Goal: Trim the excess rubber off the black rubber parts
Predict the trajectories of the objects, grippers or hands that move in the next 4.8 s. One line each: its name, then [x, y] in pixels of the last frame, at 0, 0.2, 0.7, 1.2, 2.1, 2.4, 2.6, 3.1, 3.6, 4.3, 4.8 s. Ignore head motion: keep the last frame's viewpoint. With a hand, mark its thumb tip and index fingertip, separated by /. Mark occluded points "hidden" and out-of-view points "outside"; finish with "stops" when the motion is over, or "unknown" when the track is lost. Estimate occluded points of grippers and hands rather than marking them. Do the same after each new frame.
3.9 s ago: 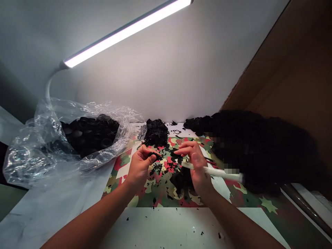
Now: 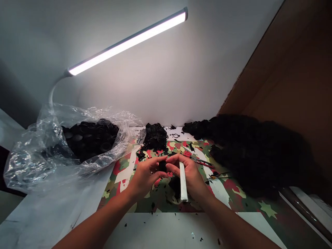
white-handled trimming tool: [183, 181] [185, 177] [180, 183] [173, 183] [172, 185] [181, 172] [180, 182] [172, 183] [191, 170] [194, 180] [199, 164]
black rubber part: [162, 166] [163, 165] [161, 165] [160, 168] [159, 171] [163, 170] [161, 167] [160, 167] [160, 167] [158, 161] hidden
left hand: [165, 173]/[168, 158] [167, 171]/[167, 160] [163, 166]/[163, 165] [162, 169]/[164, 170] [158, 172]/[163, 174] [166, 172]/[165, 171] [164, 168]/[162, 166] [162, 167]/[162, 168] [161, 166]/[159, 164] [160, 160]/[162, 159] [108, 133]/[108, 133]
right hand: [167, 163]/[167, 163] [168, 163]/[169, 162] [167, 164]/[166, 165] [169, 167]/[164, 169] [167, 169]/[162, 171] [178, 158]/[174, 158] [172, 161]/[168, 162] [168, 168]/[166, 171] [182, 154]/[178, 159] [177, 155]/[176, 167] [188, 148]/[185, 156]

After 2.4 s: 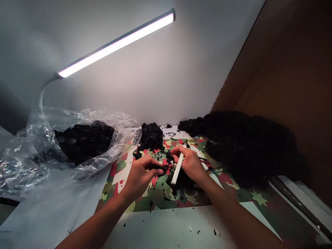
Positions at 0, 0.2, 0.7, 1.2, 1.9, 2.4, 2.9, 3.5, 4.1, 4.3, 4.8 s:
white-handled trimming tool: [177, 169] [176, 178] [169, 179] [187, 166] [190, 176] [194, 160] [191, 159] [186, 172] stops
black rubber part: [160, 168] [158, 165] [157, 165] [156, 165] [154, 160] hidden hidden hidden hidden hidden hidden
black rubber part: hidden hidden hidden hidden hidden hidden hidden hidden [92, 131] [107, 138] [135, 152]
left hand: [163, 169]/[162, 169] [161, 165]/[159, 164] [158, 165]/[159, 166] [158, 164]/[155, 162] [157, 158]/[158, 157] [103, 134]/[103, 135] [169, 167]/[169, 170] [162, 163]/[165, 162] [99, 129]/[102, 130] [107, 137]/[108, 138] [130, 150]/[127, 147]
right hand: [174, 155]/[170, 156] [168, 159]/[165, 160] [165, 165]/[163, 169] [178, 152]/[175, 156] [173, 153]/[173, 165] [183, 145]/[181, 153] [178, 146]/[181, 156] [172, 153]/[175, 161] stops

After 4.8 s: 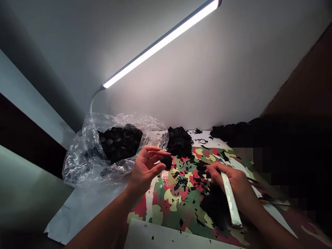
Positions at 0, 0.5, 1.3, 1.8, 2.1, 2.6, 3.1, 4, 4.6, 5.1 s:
white-handled trimming tool: [230, 198] [232, 200] [253, 197] [260, 190] [245, 197] [230, 206] [229, 214] [227, 202] [250, 190] [212, 189]
black rubber part: [167, 162] [174, 169] hidden hidden hidden hidden hidden hidden hidden hidden
black rubber part: hidden hidden hidden [212, 201] [197, 178] [191, 177] [190, 179] [193, 181] [196, 175] [195, 178]
left hand: [162, 159]/[158, 155] [175, 174]/[165, 147] [136, 143]/[138, 138] [219, 207]/[209, 199] [199, 179]/[192, 171] [195, 182]/[188, 153] [192, 183]/[189, 152] [195, 186]/[191, 152] [197, 177]/[196, 163] [200, 183]/[200, 166]
right hand: [210, 167]/[215, 181] [210, 168]/[215, 182] [225, 178]/[221, 179] [232, 162]/[208, 159] [212, 171]/[205, 169] [201, 184]/[204, 189] [204, 184]/[202, 189] [204, 176]/[198, 177] [213, 173]/[219, 182] [201, 175]/[201, 178]

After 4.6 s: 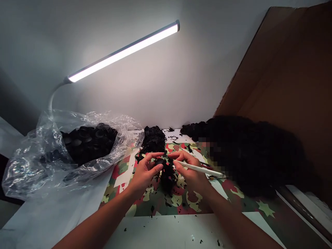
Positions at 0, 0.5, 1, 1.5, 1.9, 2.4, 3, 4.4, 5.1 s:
white-handled trimming tool: [198, 168] [175, 173] [171, 180] [172, 167] [176, 177] [186, 174] [167, 185] [185, 159] [178, 156]
black rubber part: [163, 164] [163, 167] [163, 170] [164, 171] [161, 170] [164, 169] [161, 166] [158, 160] [164, 164]
left hand: [164, 165]/[164, 155] [166, 171]/[167, 157] [167, 172]/[168, 167] [164, 171]/[166, 170] [165, 171]/[166, 171] [165, 168]/[163, 167] [163, 167]/[163, 166] [157, 157]/[156, 153] [166, 168]/[167, 158]
right hand: [175, 161]/[179, 167] [167, 163]/[167, 166] [171, 167]/[173, 171] [177, 168]/[174, 164] [167, 167]/[164, 168] [178, 162]/[176, 169] [168, 167]/[162, 168] [181, 159]/[177, 160] [168, 162]/[167, 158]

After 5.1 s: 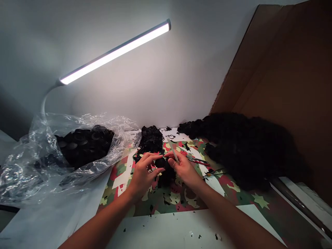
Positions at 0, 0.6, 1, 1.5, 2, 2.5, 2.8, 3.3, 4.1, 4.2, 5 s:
black rubber part: [161, 163] [157, 164] [159, 166] [160, 168] [161, 173] [158, 165] [159, 164] [162, 163] [157, 164] [157, 165] [161, 161]
left hand: [163, 167]/[164, 157] [164, 171]/[163, 160] [165, 170]/[161, 164] [168, 172]/[163, 168] [168, 171]/[163, 178] [165, 169]/[161, 160] [166, 169]/[162, 158] [164, 169]/[161, 159] [152, 154]/[160, 167] [152, 154]/[160, 168] [162, 166]/[158, 158]
right hand: [165, 160]/[164, 157] [166, 161]/[169, 166] [164, 163]/[163, 164] [165, 165]/[164, 168] [163, 162]/[166, 167] [171, 156]/[173, 161] [163, 161]/[165, 170] [166, 158]/[172, 168] [167, 158]/[164, 159] [162, 165]/[161, 164] [165, 162]/[168, 168]

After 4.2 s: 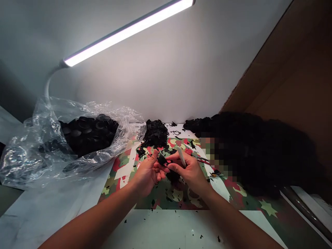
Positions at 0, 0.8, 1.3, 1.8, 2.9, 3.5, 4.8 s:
white-handled trimming tool: [182, 158] [187, 155] [187, 154] [188, 151] [208, 159] [186, 179] [183, 157]
black rubber part: [162, 160] [167, 157] [151, 145] hidden hidden hidden hidden
left hand: [158, 149]/[165, 164] [168, 163]/[163, 154] [150, 148]/[154, 141] [138, 136]/[139, 141] [167, 161]/[163, 145] [164, 166]/[163, 144] [167, 163]/[166, 154]
right hand: [169, 161]/[167, 160] [172, 159]/[173, 165] [176, 154]/[173, 160] [177, 158]/[177, 156] [193, 147]/[178, 157] [168, 166]/[168, 171] [175, 157]/[170, 159]

